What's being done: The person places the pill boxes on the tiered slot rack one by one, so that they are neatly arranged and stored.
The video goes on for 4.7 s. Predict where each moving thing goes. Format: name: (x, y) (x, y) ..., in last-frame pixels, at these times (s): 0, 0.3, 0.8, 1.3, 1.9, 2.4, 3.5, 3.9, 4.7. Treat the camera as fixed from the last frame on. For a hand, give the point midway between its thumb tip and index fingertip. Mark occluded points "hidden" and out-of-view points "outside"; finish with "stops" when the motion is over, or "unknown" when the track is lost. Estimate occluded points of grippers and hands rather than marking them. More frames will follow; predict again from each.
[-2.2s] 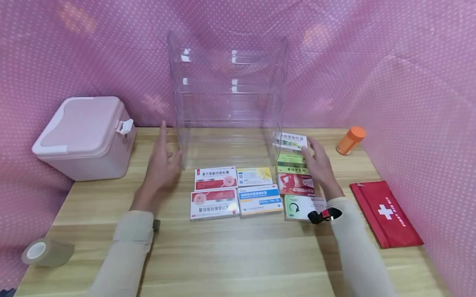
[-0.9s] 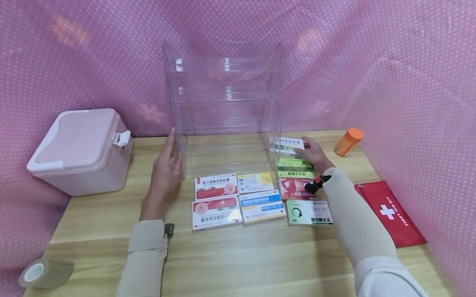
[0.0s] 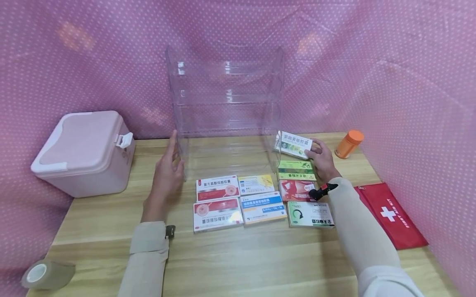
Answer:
white and green pill box: (294, 144) (296, 144) (297, 141) (300, 136) (300, 135) (302, 134) (306, 123) (311, 115) (309, 87)
right hand: (304, 144) (306, 144) (308, 144) (311, 138) (312, 139) (313, 138) (317, 130) (321, 124) (321, 98)

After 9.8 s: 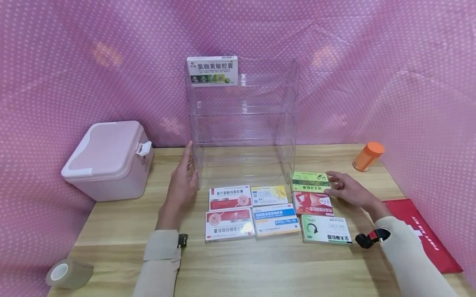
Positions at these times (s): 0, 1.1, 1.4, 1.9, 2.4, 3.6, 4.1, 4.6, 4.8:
lime green pill box: (311, 181) (314, 183) (313, 184) (314, 183) (316, 181) (324, 168) (324, 155) (322, 136) (322, 129)
right hand: (321, 181) (322, 181) (324, 181) (326, 181) (327, 178) (335, 166) (336, 153) (336, 137) (335, 131)

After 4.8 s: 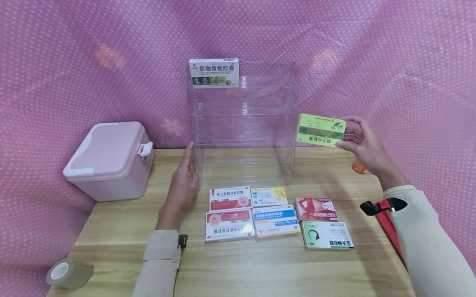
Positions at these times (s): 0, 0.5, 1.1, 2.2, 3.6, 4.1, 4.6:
lime green pill box: (321, 130) (312, 117) (298, 95) (277, 58) (261, 70) (260, 75) (262, 74)
right hand: (335, 132) (327, 117) (314, 93) (292, 56) (277, 66) (277, 70) (288, 77)

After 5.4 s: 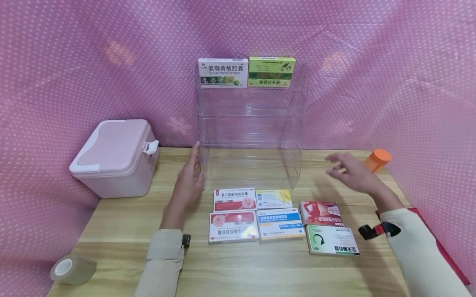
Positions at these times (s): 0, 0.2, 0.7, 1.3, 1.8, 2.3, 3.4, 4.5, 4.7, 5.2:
red pill box with figure picture: (321, 213) (321, 213) (321, 213) (322, 212) (323, 213) (323, 213) (321, 201) (311, 168) (304, 159) (287, 134)
right hand: (321, 165) (322, 194) (332, 211) (331, 212) (332, 210) (332, 208) (332, 198) (322, 164) (317, 155) (301, 128)

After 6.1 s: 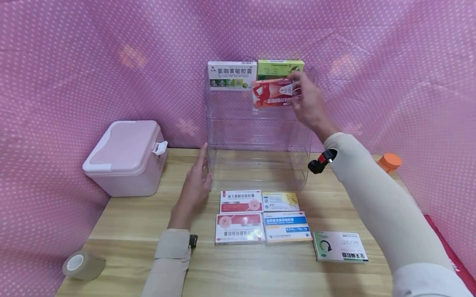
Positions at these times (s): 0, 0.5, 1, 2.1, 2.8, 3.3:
red pill box with figure picture: (273, 93) (251, 103) (228, 103) stops
right hand: (286, 91) (263, 99) (243, 102) (313, 158) (349, 220) (347, 233)

